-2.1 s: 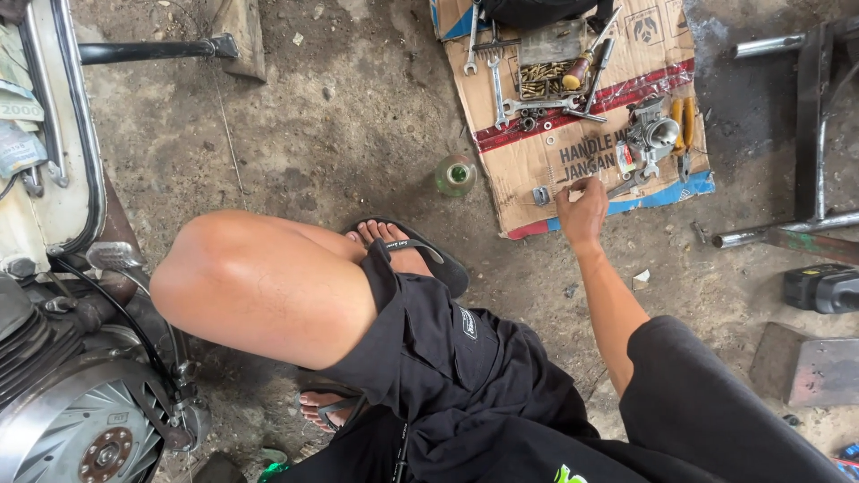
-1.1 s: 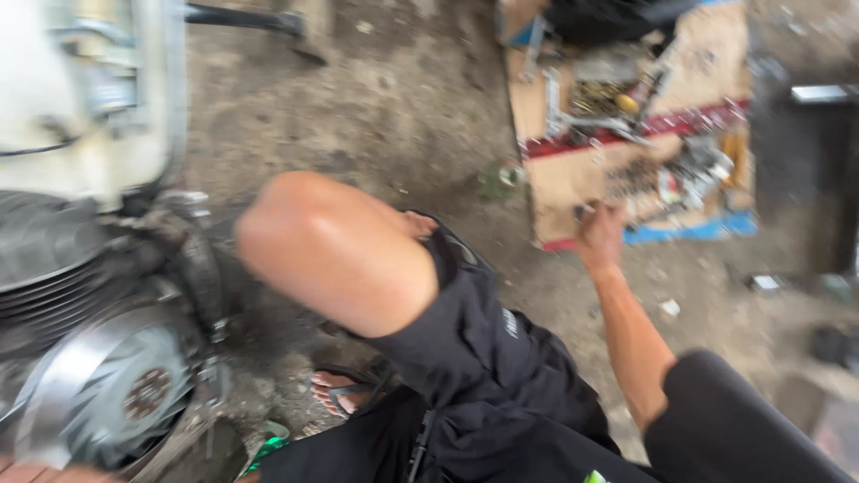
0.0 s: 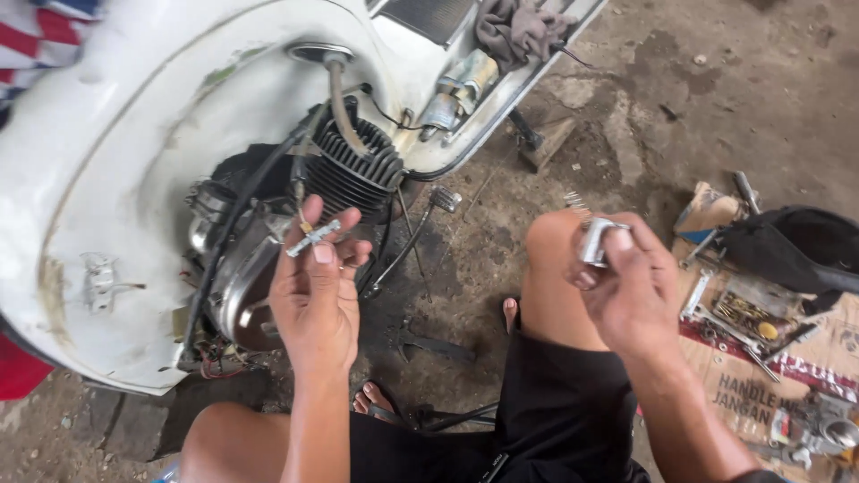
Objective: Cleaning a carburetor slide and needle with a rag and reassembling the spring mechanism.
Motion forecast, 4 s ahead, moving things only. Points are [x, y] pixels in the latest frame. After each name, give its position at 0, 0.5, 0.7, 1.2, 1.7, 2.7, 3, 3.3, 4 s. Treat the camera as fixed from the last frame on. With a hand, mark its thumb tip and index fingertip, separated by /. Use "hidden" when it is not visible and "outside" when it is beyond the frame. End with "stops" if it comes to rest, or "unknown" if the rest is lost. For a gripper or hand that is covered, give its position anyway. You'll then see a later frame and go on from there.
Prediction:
metal carburetor slide: [597, 241] [503, 249] [484, 256] [419, 299] [395, 309] [411, 315] [407, 310] [391, 317] [412, 331]
coil spring: [576, 204] [480, 218] [460, 227] [398, 267] [398, 263] [423, 272] [418, 271] [419, 268] [434, 286]
carburetor top cap on cable: [313, 237] [323, 259] [325, 260] [313, 254] stops
left hand: [325, 251]/[312, 206] [312, 264]/[316, 221] [280, 261]/[324, 224] [410, 330]/[388, 281] [390, 319]/[377, 305] [361, 303]/[425, 308] [402, 314]/[412, 287] [402, 310]/[415, 314] [390, 296]/[421, 307]
right hand: [616, 236]/[593, 237] [518, 240]/[504, 261] [494, 248]/[486, 268] [425, 291]/[426, 312] [430, 279]/[405, 298] [411, 313]/[407, 295] [412, 313]/[406, 296] [429, 303]/[404, 289] [440, 284]/[430, 274]

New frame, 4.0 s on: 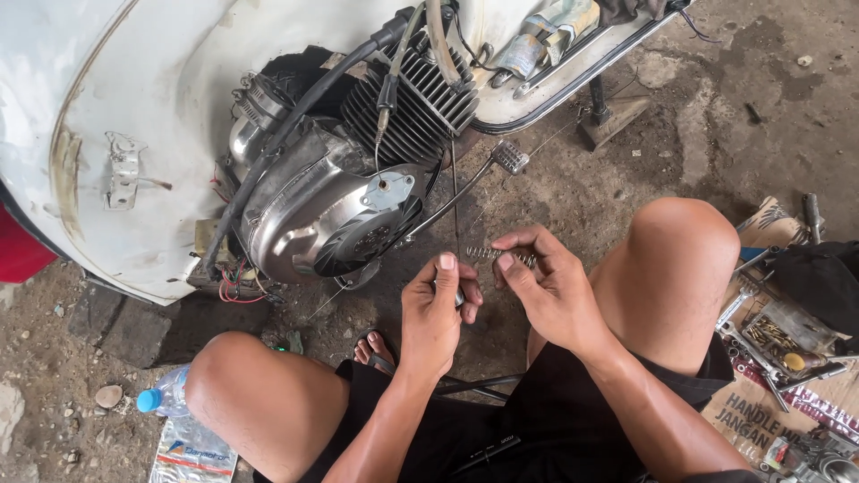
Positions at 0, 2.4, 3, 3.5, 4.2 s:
metal carburetor slide: [458, 298] [510, 229] [517, 231] [523, 232] [503, 229]
coil spring: [499, 255] [490, 318] [498, 339] hidden hidden
gray-brown rag: [628, 9] hidden [519, 224] [559, 209] [553, 238]
left hand: [445, 256]/[475, 274] [495, 220]/[521, 193] [467, 212]/[508, 241] [543, 260]/[561, 216] [518, 251]/[500, 221]

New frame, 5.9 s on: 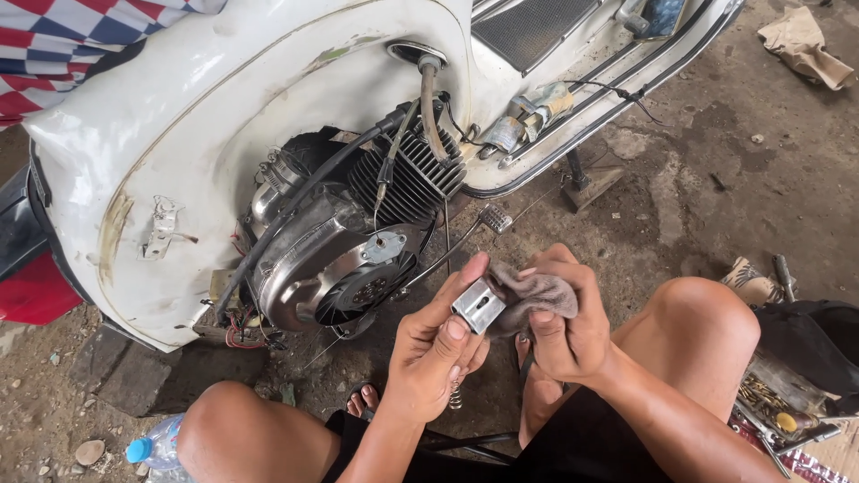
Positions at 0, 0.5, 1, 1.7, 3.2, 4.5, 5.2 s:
metal carburetor slide: [478, 306] [464, 304] [450, 315] [492, 395] [230, 343] [352, 351] [352, 358]
coil spring: [455, 396] [455, 379] [439, 383] hidden [254, 427] [351, 419] [351, 415]
gray-brown rag: [534, 294] [500, 306] [482, 310] [546, 300] [248, 243] stops
left hand: [459, 323]/[481, 264] [460, 322]/[472, 270] [442, 323]/[454, 276] [488, 407]/[505, 364] [203, 355]/[234, 318] [320, 332]/[384, 329] [317, 340]/[388, 346]
right hand: [536, 313]/[531, 279] [489, 332]/[490, 305] [477, 319]/[463, 290] [592, 289]/[588, 263] [281, 348]/[267, 330] [416, 356]/[406, 328] [422, 363]/[416, 334]

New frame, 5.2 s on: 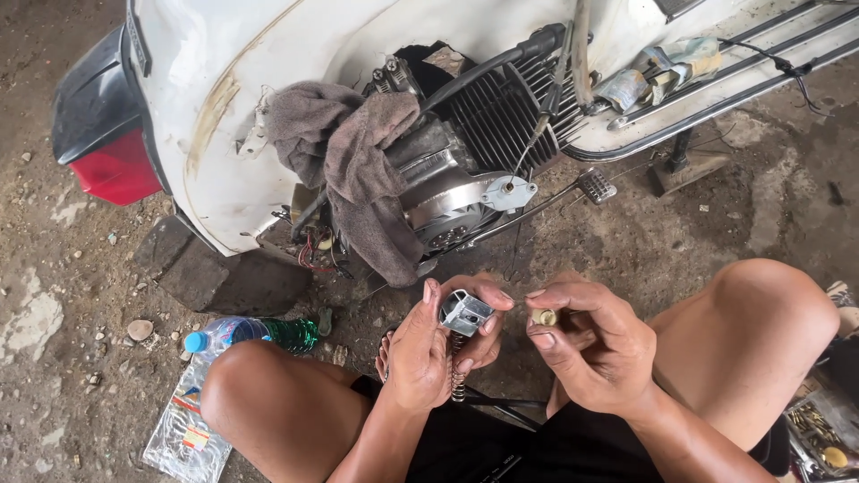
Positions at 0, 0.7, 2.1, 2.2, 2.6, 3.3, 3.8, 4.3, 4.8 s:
metal carburetor slide: [464, 313] [469, 324] [475, 343] [477, 343] [463, 335] [293, 324] [339, 320] [368, 325] [362, 327]
gray-brown rag: [349, 161] [349, 161] [349, 161] [349, 161] [349, 161] [348, 166] [331, 171] [338, 165] [335, 164]
small yellowish needle retainer: [544, 318] [542, 327] [530, 327] [529, 327] [516, 319] [335, 283] [360, 279] [386, 276] [393, 283]
left hand: [429, 285]/[505, 309] [475, 320]/[498, 334] [520, 332]/[523, 322] [521, 331]/[525, 322] [503, 323]/[518, 314] [327, 289]/[331, 279] [374, 282]/[379, 278] [378, 280]/[387, 269] [375, 283]/[398, 265]
right hand: [539, 334]/[536, 301] [540, 343]/[562, 319] [530, 346]/[536, 328] [534, 345]/[531, 334] [584, 309]/[578, 310] [395, 283]/[421, 266] [397, 290]/[394, 275] [404, 273]/[421, 268] [419, 244]/[420, 256]

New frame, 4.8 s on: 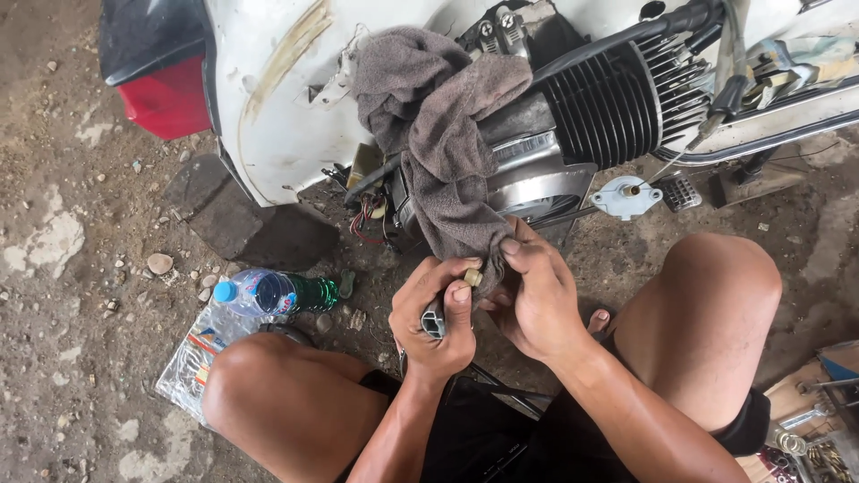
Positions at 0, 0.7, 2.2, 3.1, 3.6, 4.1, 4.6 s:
metal carburetor slide: [434, 321] [444, 326] [497, 322] [499, 311] [507, 299] [547, 341] [546, 345]
small yellowish needle retainer: [472, 276] hidden [618, 299] [551, 312] [545, 300] [580, 324] hidden
thin carburetor needle: hidden hidden [642, 311] [643, 310] [644, 309] [609, 361] [578, 349]
left hand: [455, 275]/[478, 256] [475, 277]/[473, 259] [471, 286]/[559, 286] [546, 311]/[552, 297] [539, 291]/[553, 300] [586, 335]/[570, 315] [585, 336]/[562, 317]
right hand: [503, 236]/[499, 249] [487, 270]/[495, 257] [619, 307]/[591, 290] [550, 324]/[549, 296] [663, 301]/[633, 274] [636, 376]/[626, 339] [592, 366]/[598, 354]

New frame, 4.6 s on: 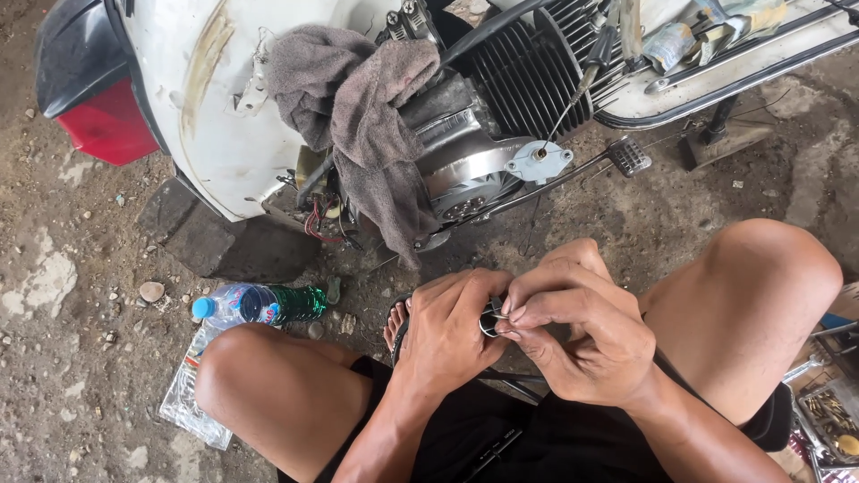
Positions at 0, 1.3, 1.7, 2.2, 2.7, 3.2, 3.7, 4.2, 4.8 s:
metal carburetor slide: [491, 319] [482, 312] [480, 310] [475, 312] [474, 312] [473, 311] [465, 316] stops
small yellowish needle retainer: hidden [512, 296] [509, 293] [507, 295] [506, 293] [505, 288] [493, 280] stops
thin carburetor needle: [501, 315] [575, 307] [576, 303] [575, 301] [574, 299] [571, 293] stops
left hand: [526, 306]/[505, 291] [524, 306]/[505, 286] [519, 305]/[502, 282] [515, 306]/[500, 284] [514, 302]/[500, 285] [513, 300]/[503, 281] [496, 291]/[499, 266] [495, 290]/[501, 276] [495, 290]/[501, 273]
right hand: [514, 330]/[520, 317] [590, 304]/[597, 264] [590, 300]/[593, 264] [590, 294]/[592, 264] [586, 300]/[589, 261] [583, 293]/[585, 257] stops

